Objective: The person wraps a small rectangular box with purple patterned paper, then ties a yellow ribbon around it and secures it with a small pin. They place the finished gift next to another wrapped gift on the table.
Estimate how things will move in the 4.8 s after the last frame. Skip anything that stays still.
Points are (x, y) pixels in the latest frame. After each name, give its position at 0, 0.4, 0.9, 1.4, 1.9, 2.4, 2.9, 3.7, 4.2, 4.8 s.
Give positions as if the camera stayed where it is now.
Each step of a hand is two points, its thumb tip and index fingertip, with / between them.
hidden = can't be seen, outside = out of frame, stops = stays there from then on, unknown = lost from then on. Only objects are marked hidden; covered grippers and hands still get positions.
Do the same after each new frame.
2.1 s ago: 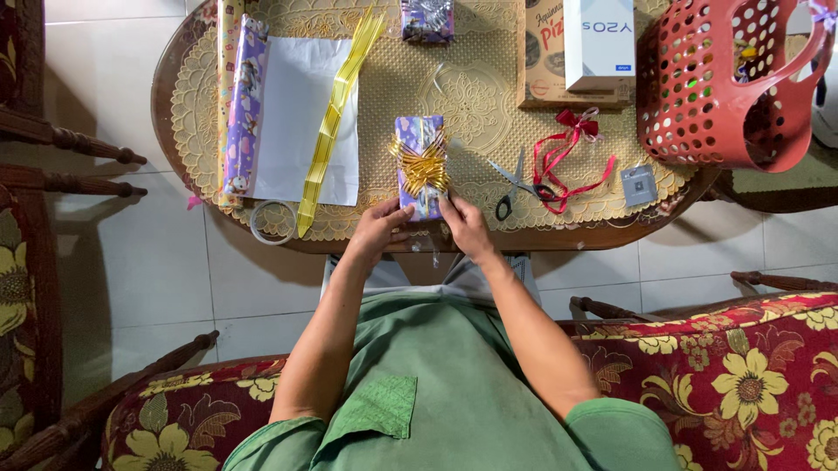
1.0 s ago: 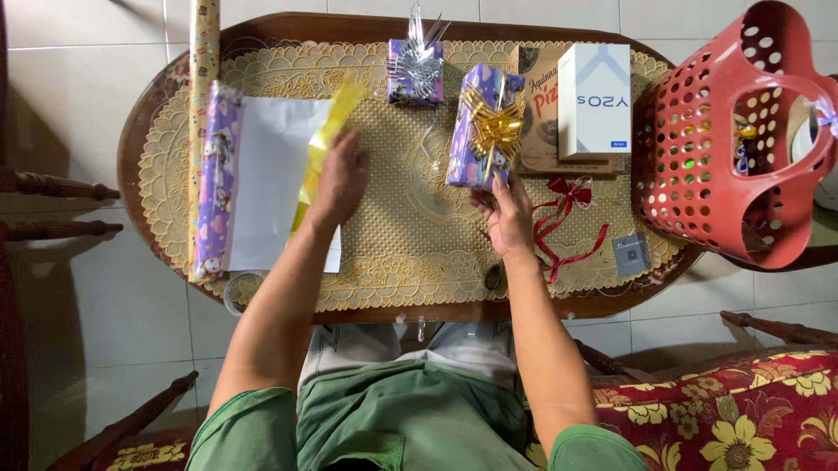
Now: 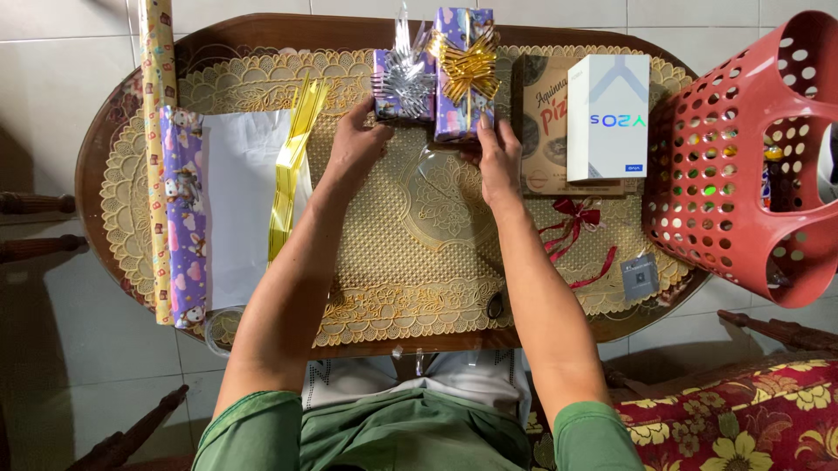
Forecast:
purple gift with gold bow: (465, 75) (480, 75) (504, 70) (529, 77) (484, 74) (444, 80) (450, 83) (462, 77) (456, 78) (451, 83)
small purple gift with silver bow: (403, 85) (402, 87) (407, 67) (424, 48) (397, 101) (385, 92) (387, 91) (385, 87) (386, 88) (376, 93)
left hand: (389, 132)/(378, 94) (392, 139)/(355, 36) (405, 111)/outside (418, 86)/outside (401, 155)/(366, 48) (378, 134)/(350, 32) (392, 139)/(338, 44) (382, 132)/(343, 31) (389, 132)/(345, 33) (412, 152)/(385, 106)
right hand: (486, 117)/(481, 111) (510, 132)/(498, 120) (535, 145)/(514, 132) (545, 154)/(530, 137) (509, 136)/(500, 123) (469, 131)/(463, 129) (469, 139)/(461, 140) (428, 147)/(498, 112) (426, 150)/(493, 113) (434, 157)/(463, 118)

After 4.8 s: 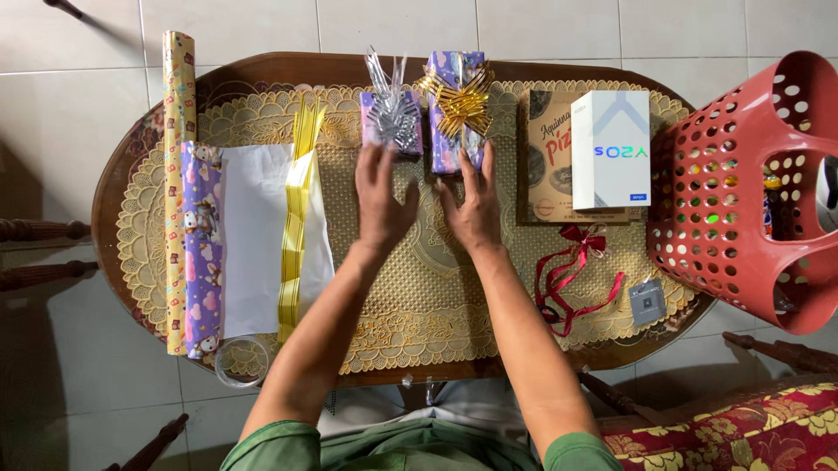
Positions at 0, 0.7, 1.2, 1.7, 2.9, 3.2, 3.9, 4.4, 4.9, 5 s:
white Y20s phone box: (611, 149) (611, 149) (611, 149) (598, 160) (391, 303) (398, 301) stops
yellow pull ribbon: (296, 220) (296, 220) (296, 220) (296, 220) (296, 220) (299, 179) (346, 225) (403, 175) (244, 103) (126, 158)
purple wrapping paper roll: (204, 249) (204, 249) (204, 249) (204, 249) (204, 249) (204, 249) (204, 249) (222, 223) (257, 251) (266, 303)
left hand: (415, 181)/(390, 140) (405, 187)/(383, 152) (412, 290)/(402, 263) (413, 357)/(403, 324) (302, 274)/(264, 260) (304, 268)/(286, 263) (321, 280)/(321, 276) (255, 277)/(242, 234) (300, 282)/(264, 252) (303, 285)/(259, 267)
right hand: (437, 185)/(464, 148) (451, 188)/(462, 154) (469, 236)/(487, 202) (562, 194)/(643, 159) (410, 334)/(446, 301) (461, 362)/(481, 335) (360, 321)/(352, 306) (405, 255)/(395, 230) (172, 188)/(161, 194) (91, 278)/(68, 248)

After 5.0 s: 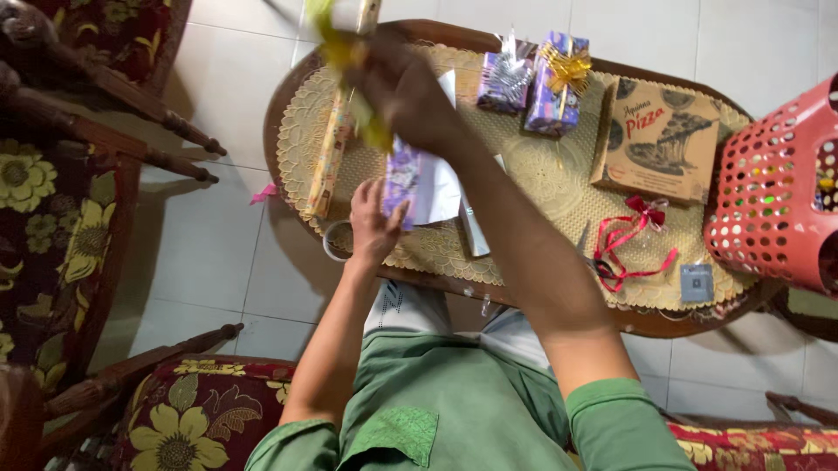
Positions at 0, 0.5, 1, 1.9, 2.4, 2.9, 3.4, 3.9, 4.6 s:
yellow pull ribbon: (346, 63) (444, 104) (518, 69) (600, 199) (543, 147) (410, 150) (359, 162) (361, 164) (358, 182)
purple wrapping paper roll: (405, 167) (365, 146) stops
pink pull ribbon: (263, 194) (263, 194) (263, 194) (341, 159) (302, 174) (350, 138) (347, 153) (345, 163) (355, 125)
left hand: (401, 205)/(377, 180) (385, 268)/(376, 257) (381, 244)/(371, 233) (317, 143)/(307, 119) (311, 172)/(318, 172) (372, 159)/(383, 156) (376, 188)/(378, 185) (368, 172)/(367, 161) (359, 161)/(359, 151)
right hand: (361, 72)/(353, 57) (450, 102)/(438, 93) (479, 106)/(480, 113) (521, 312)/(535, 286) (488, 224)/(497, 216) (439, 186)/(426, 189) (379, 207)/(375, 207) (364, 233)/(366, 225) (398, 266)/(393, 251)

